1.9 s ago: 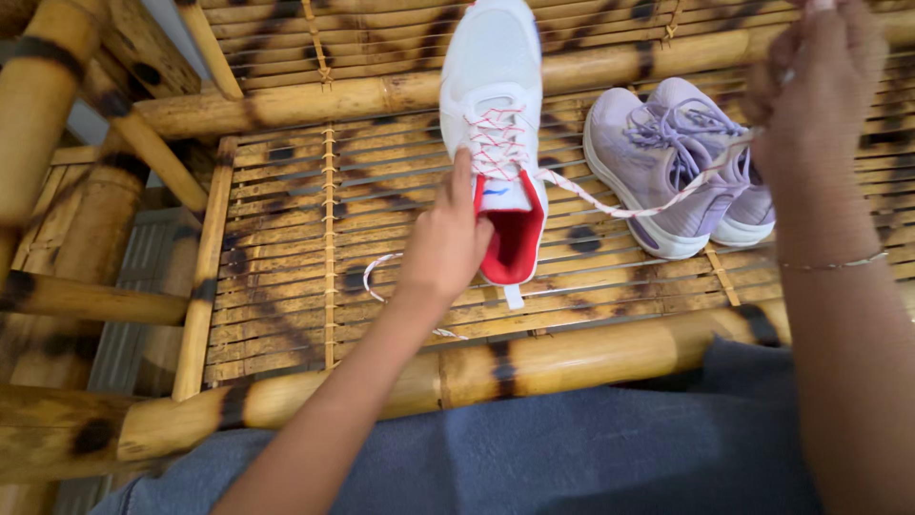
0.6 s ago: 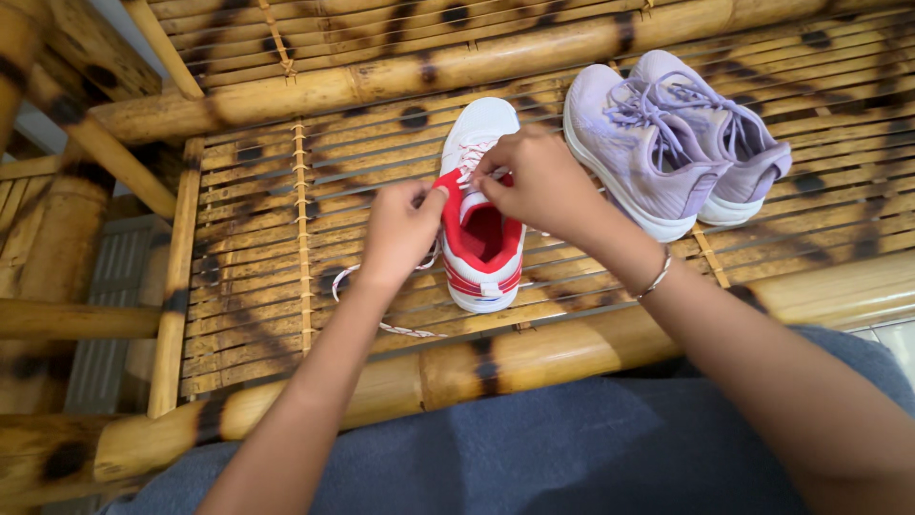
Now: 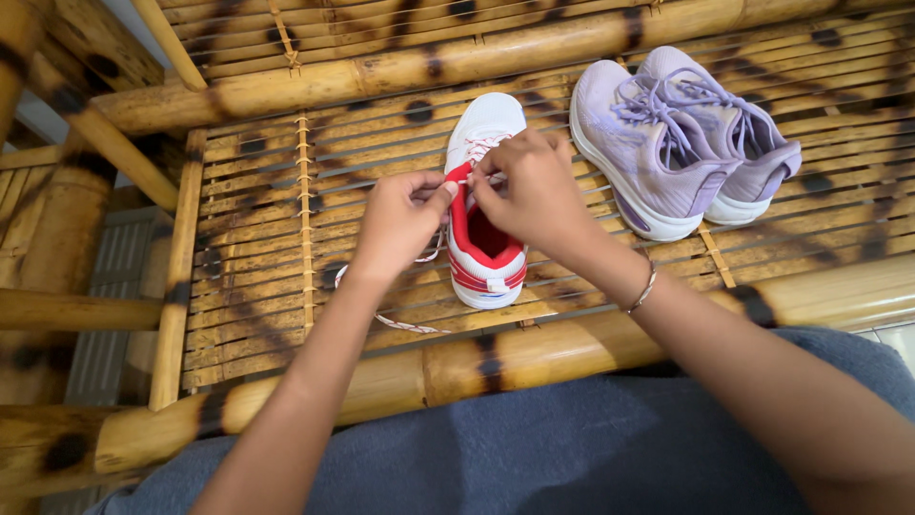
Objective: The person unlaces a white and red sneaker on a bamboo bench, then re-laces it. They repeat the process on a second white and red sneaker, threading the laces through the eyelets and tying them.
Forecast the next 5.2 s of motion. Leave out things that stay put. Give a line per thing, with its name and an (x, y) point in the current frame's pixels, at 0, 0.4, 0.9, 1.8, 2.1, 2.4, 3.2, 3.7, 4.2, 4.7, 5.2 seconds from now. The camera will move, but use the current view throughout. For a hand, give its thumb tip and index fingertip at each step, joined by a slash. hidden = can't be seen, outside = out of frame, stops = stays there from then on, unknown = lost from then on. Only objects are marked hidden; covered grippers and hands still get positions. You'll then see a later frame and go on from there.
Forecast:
white and red sneaker: (483, 209) (482, 211) (479, 212) (477, 210) (477, 208) (476, 207) (470, 210) (474, 213) (456, 214) (458, 211) (475, 207)
white and red shoelace: (473, 163) (476, 157) (468, 161) (442, 175) (470, 163) (468, 158) (464, 159) (465, 166) (429, 176) (430, 177) (446, 170)
left hand: (454, 186)/(454, 187) (457, 185)/(456, 181) (444, 179)/(452, 177) (363, 172)/(351, 152) (442, 186)/(452, 171) (445, 177)/(444, 175) (427, 182)/(435, 166) (440, 180)/(443, 190) (368, 179)/(368, 187) (376, 187)/(382, 190) (401, 177)/(391, 167)
right hand: (477, 181)/(485, 182) (476, 190)/(478, 189) (470, 186)/(477, 183) (489, 143)/(508, 186) (482, 147)/(506, 189) (482, 151)/(506, 191) (484, 138)/(503, 186) (481, 156)/(510, 192) (475, 155)/(482, 191) (485, 203)/(515, 213) (502, 184)/(516, 162)

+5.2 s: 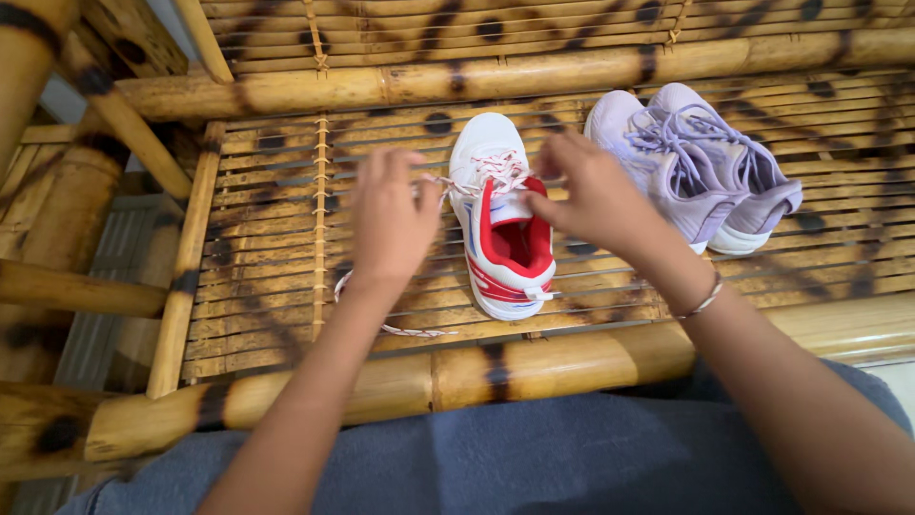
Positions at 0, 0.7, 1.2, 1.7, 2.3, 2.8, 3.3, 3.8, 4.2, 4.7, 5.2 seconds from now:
white and red sneaker: (500, 219) (496, 222) (499, 221) (504, 218) (501, 223) (513, 228) (513, 228) (513, 228) (513, 228) (502, 223) (525, 234)
white and red shoelace: (472, 180) (488, 172) (485, 176) (499, 175) (476, 190) (493, 191) (507, 163) (495, 172) (487, 172) (456, 165) (481, 178)
left hand: (427, 184)/(417, 173) (459, 219)/(471, 197) (474, 199)/(474, 190) (488, 212)/(482, 179) (465, 189)/(473, 204) (496, 179)/(486, 198) (413, 155)/(417, 162) (442, 169)/(443, 187) (398, 121)/(386, 165) (211, 43)/(193, 19) (532, 201)/(528, 200)
right hand: (527, 199)/(543, 178) (506, 207)/(503, 193) (509, 208)/(511, 191) (526, 198)/(523, 165) (525, 196)/(519, 167) (505, 177)/(484, 176) (590, 104)/(586, 136) (553, 132)/(559, 160) (530, 134)/(523, 157) (536, 186)/(539, 170) (554, 184)/(548, 188)

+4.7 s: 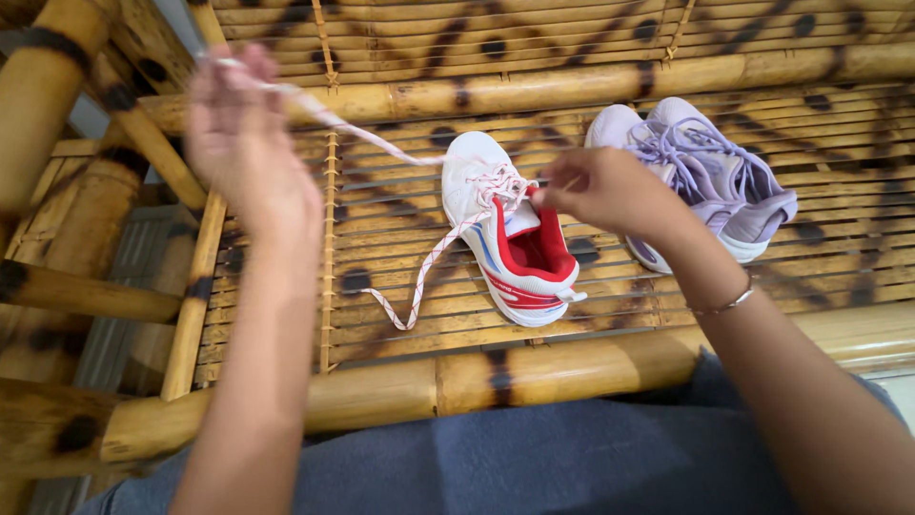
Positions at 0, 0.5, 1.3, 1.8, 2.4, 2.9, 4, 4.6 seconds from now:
white and red sneaker: (509, 230) (532, 241) (535, 251) (527, 242) (527, 239) (529, 237) (530, 236) (520, 231)
white and red shoelace: (465, 175) (490, 187) (486, 189) (457, 199) (533, 197) (549, 188) (579, 186) (517, 190)
left hand: (242, 63)/(226, 41) (538, 209)/(535, 208) (548, 214)/(543, 197) (541, 210)/(542, 197) (553, 232)/(551, 194) (550, 222)/(545, 192) (543, 215)/(540, 188) (510, 172)/(499, 191)
right hand: (542, 195)/(545, 180) (560, 193)/(554, 197) (557, 197)/(549, 201) (560, 191)/(554, 196) (567, 186)/(562, 195) (562, 182)/(552, 184) (699, 118)/(730, 80) (558, 185)/(551, 201)

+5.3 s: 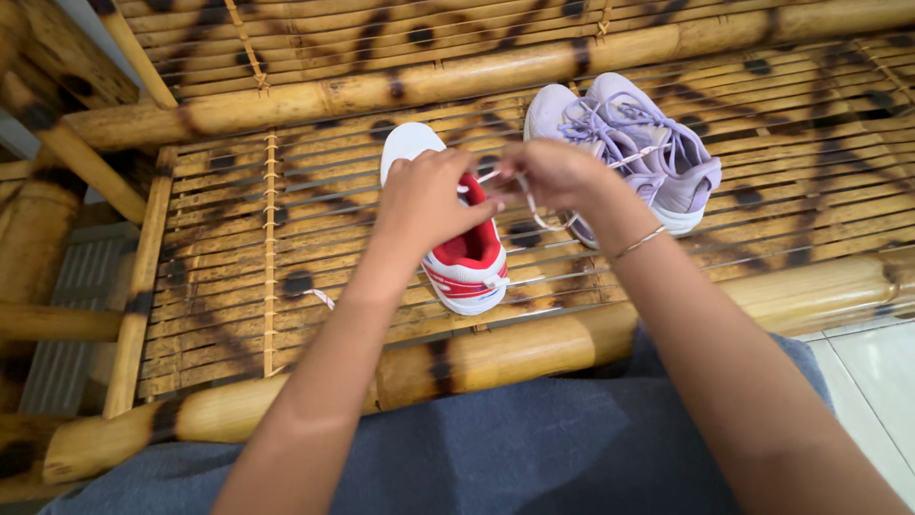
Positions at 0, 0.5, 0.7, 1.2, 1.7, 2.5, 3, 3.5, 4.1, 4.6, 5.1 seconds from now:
white and red sneaker: (450, 229) (455, 222) (454, 222) (456, 232) (451, 224) (435, 218) (440, 215) (429, 108) (434, 173) (437, 179) (430, 227)
white and red shoelace: (493, 176) (462, 178) (451, 185) (451, 185) (434, 180) (408, 195) (386, 184) stops
left hand: (502, 212)/(473, 178) (469, 226)/(439, 158) (447, 217)/(434, 189) (449, 198)/(443, 179) (418, 190)/(401, 178) (428, 228)/(382, 225) (430, 209)/(411, 217) (394, 187)/(375, 102) (411, 202)/(403, 191) (409, 195)/(403, 189) (422, 231)/(404, 232)
right hand: (504, 163)/(510, 166) (521, 145)/(532, 145) (475, 216)/(461, 169) (472, 219)/(454, 176) (474, 203)/(470, 162) (458, 211)/(518, 189) (456, 198)/(476, 200) (497, 171)/(489, 113) (471, 181)/(461, 164) (474, 189)/(469, 175) (442, 236)/(431, 208)

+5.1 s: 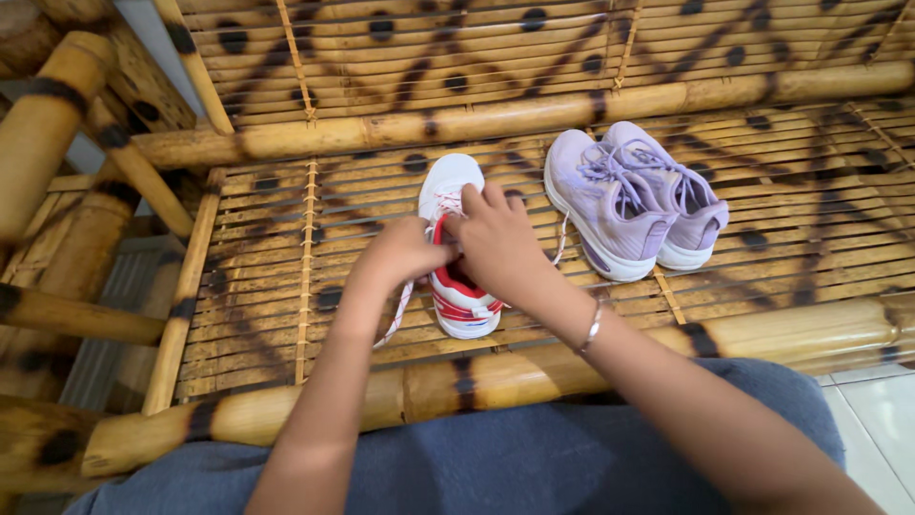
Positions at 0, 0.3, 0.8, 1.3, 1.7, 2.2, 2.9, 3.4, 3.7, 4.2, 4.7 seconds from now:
white and red shoelace: (446, 209) (446, 209) (446, 209) (449, 226) (439, 227) (418, 217) (430, 213) (430, 195) (412, 172) (424, 194) (423, 189)
left hand: (449, 254)/(431, 255) (449, 266)/(439, 243) (443, 251)/(432, 247) (440, 248)/(433, 253) (372, 170)/(374, 196) (323, 177)/(321, 200) (423, 232)/(416, 280) (435, 175)/(444, 169) (454, 179)/(456, 170) (453, 197)/(448, 198) (422, 186)/(431, 176)
right hand: (469, 259)/(460, 233) (460, 253)/(468, 248) (475, 223)/(483, 219) (514, 280)/(522, 280) (548, 193)/(552, 195) (601, 150)/(600, 148) (553, 196)/(567, 187) (484, 179)/(474, 169) (458, 195)/(448, 200) (482, 211)/(471, 192) (515, 151)/(513, 167)

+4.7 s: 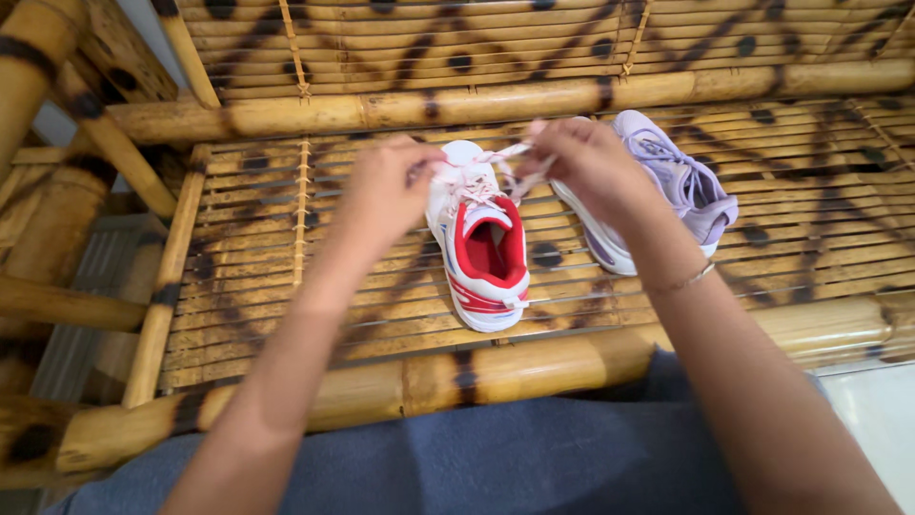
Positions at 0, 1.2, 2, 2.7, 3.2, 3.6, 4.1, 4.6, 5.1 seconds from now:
white and red shoelace: (476, 172) (480, 196) (474, 195) (485, 177) (487, 174) (487, 179) (504, 179) (487, 181) (482, 187)
left hand: (435, 168)/(444, 157) (458, 214)/(459, 199) (432, 192)/(436, 214) (474, 169)/(489, 168) (483, 173)/(493, 165) (488, 181)/(489, 176) (492, 206)/(498, 190) (469, 187)/(465, 171) (475, 166)/(478, 173)
right hand: (537, 131)/(532, 149) (514, 218)/(510, 199) (546, 177)/(536, 183) (509, 164)/(494, 156) (500, 180)/(494, 152) (499, 188)/(488, 172) (504, 169)/(500, 179) (506, 192)/(500, 166) (486, 203)/(503, 172)

